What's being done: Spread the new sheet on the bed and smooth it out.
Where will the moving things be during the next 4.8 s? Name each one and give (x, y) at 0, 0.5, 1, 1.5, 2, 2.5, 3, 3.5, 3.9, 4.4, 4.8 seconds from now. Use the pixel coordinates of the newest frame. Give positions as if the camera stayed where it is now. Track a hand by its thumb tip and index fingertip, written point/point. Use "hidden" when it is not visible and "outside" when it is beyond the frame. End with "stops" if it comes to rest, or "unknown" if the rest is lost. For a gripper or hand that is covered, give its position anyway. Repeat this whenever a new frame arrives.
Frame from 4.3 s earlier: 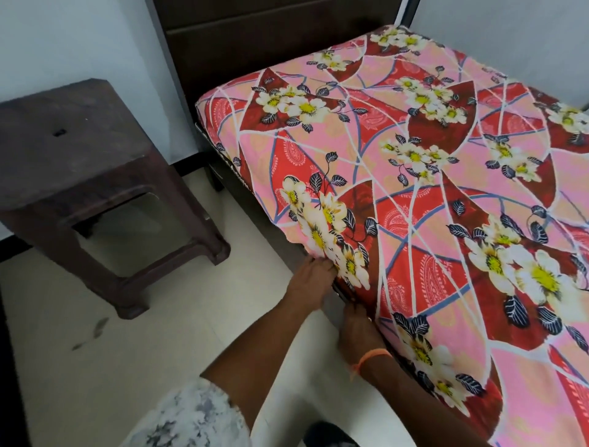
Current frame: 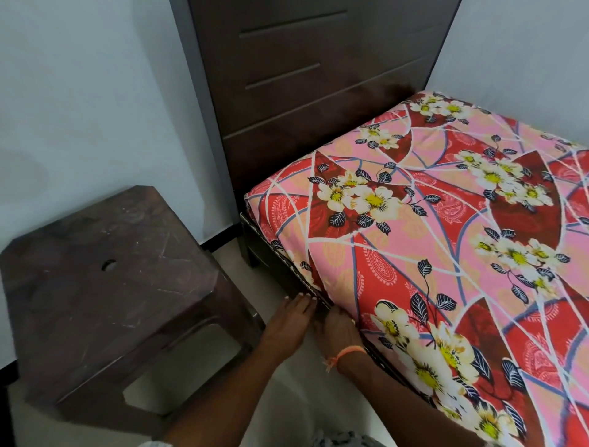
pink and red floral bed sheet: (451, 240) (444, 235) (445, 236) (438, 233) (417, 222) (414, 216) (404, 217) (402, 209) (433, 219) (489, 239) (456, 228)
left hand: (298, 321)/(315, 291) (310, 311)/(325, 282) (305, 327)/(326, 295) (322, 341)/(340, 303) (289, 294)/(300, 266) (297, 281)/(295, 277) (277, 283)/(284, 252) (284, 273)/(288, 243) (289, 265)/(293, 264) (377, 283)/(376, 257) (334, 257)/(338, 240)

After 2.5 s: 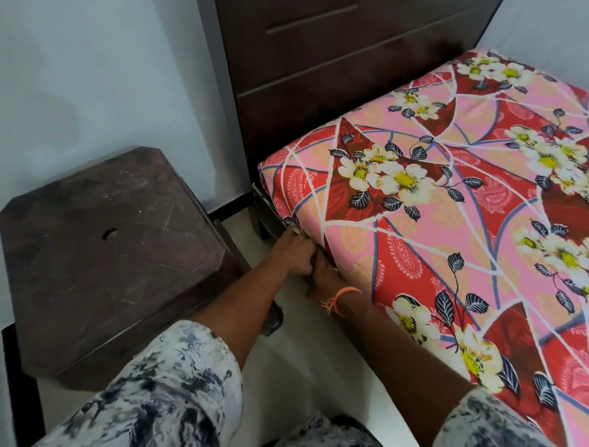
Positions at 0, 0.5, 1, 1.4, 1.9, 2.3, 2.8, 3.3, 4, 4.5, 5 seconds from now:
pink and red floral bed sheet: (451, 203) (438, 202) (438, 194) (475, 209) (544, 240) (505, 223) (490, 227) (509, 238) (580, 288) outside outside
left hand: (309, 263)/(307, 258) (288, 263)/(297, 231) (295, 252)/(303, 220) (302, 247)/(306, 246) (399, 276)/(401, 247) (354, 245)/(360, 225) (330, 276)/(324, 252) (313, 274)/(314, 263) (451, 318)/(449, 286) outside outside
right hand: (304, 292)/(314, 246) (299, 272)/(301, 244) (310, 242)/(314, 238) (308, 248)/(307, 231) (404, 267)/(420, 244) (385, 236)/(411, 213) (329, 295)/(325, 284) (308, 313)/(316, 277) (472, 301)/(512, 286) outside outside

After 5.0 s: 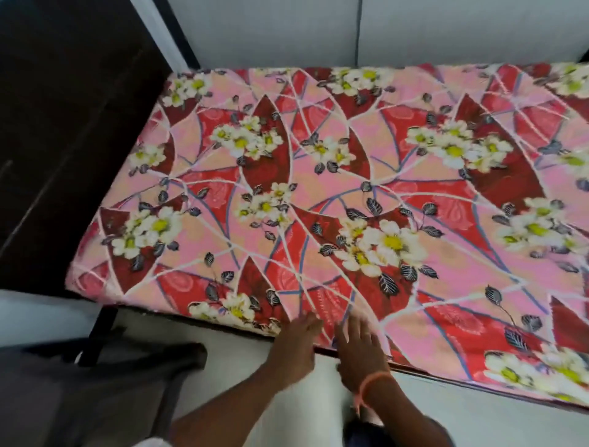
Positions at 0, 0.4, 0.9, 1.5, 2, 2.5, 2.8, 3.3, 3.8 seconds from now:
pink and red floral bed sheet: (359, 207) (291, 204) (320, 210) (485, 239) (549, 237) outside outside outside outside
left hand: (313, 346)/(318, 325) (276, 300)/(263, 272) (322, 298)/(327, 282) (559, 373)/(552, 349) (548, 319)/(515, 280) outside outside outside outside
right hand: (335, 375)/(343, 337) (284, 291)/(304, 265) (350, 313)/(369, 308) outside (579, 319)/outside outside outside outside outside

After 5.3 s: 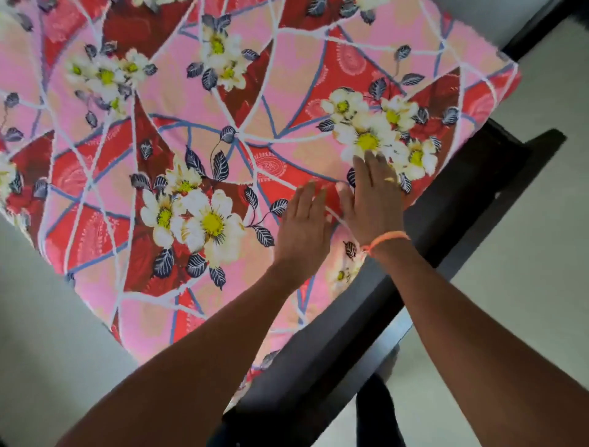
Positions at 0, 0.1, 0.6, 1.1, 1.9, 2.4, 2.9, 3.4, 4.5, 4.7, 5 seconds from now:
pink and red floral bed sheet: (230, 147) (239, 147) (280, 162) (308, 161) (340, 108) (331, 100) (338, 61) (335, 23) (296, 34) outside outside
left hand: (324, 217)/(316, 193) (332, 223)/(318, 195) (421, 251)/(406, 229) (431, 247)/(421, 236) (509, 81)/(497, 68) (522, 73)/(496, 88) (524, 66)/(500, 79) (491, 73)/(463, 80) (434, 3)/outside outside outside
right hand: (345, 186)/(359, 163) (343, 189)/(355, 161) (417, 235)/(414, 213) (427, 215)/(425, 211) (507, 52)/(498, 61) (500, 101)/(487, 105) (506, 88)/(500, 93) (492, 80)/(496, 82) (396, 10)/(389, 43) (409, 10)/(405, 20) outside

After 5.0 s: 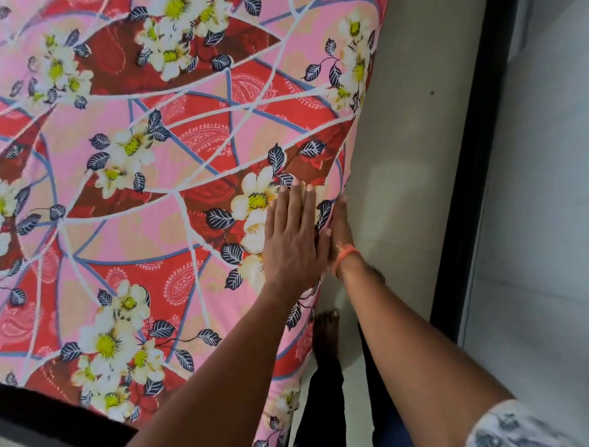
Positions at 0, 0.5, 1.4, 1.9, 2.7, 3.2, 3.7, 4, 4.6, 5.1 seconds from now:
pink and red floral bed sheet: (170, 194) (220, 84) (220, 84) (220, 84) outside outside outside outside outside outside
left hand: (321, 229)/(303, 195) (317, 211)/(306, 192) outside outside outside outside outside outside outside outside
right hand: (336, 190)/(308, 202) (410, 179)/(413, 198) outside outside outside outside outside outside outside outside

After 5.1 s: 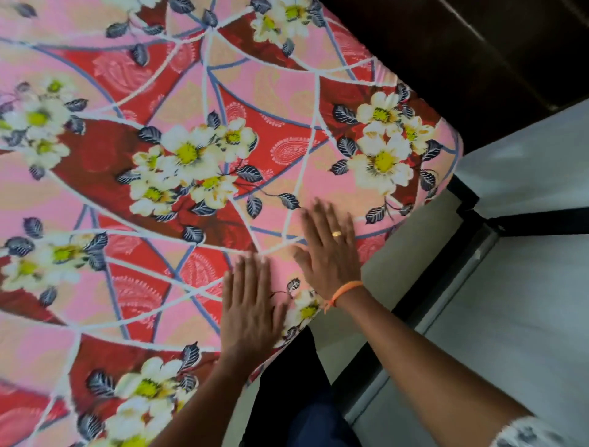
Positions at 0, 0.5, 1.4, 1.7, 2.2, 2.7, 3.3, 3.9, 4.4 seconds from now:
pink and red floral bed sheet: (184, 184) (156, 222) (226, 203) (239, 186) (258, 180) (272, 170) (283, 166) (288, 159) (295, 169)
left hand: (284, 297)/(260, 262) (279, 322)/(270, 273) (373, 226)/(341, 201) (391, 235)/(361, 207) (397, 219)/(368, 192) (389, 204)/(368, 190) (390, 204)/(366, 191) (398, 212)/(391, 195) (423, 226)/(419, 193)
right hand: (294, 245)/(307, 211) (318, 234)/(359, 240) (370, 180)/(396, 153) (424, 170)/(434, 170) (439, 161)/(407, 170) (441, 155)/(421, 151) (445, 139)/(449, 124) (459, 169)/(458, 160) (453, 150)/(422, 153)

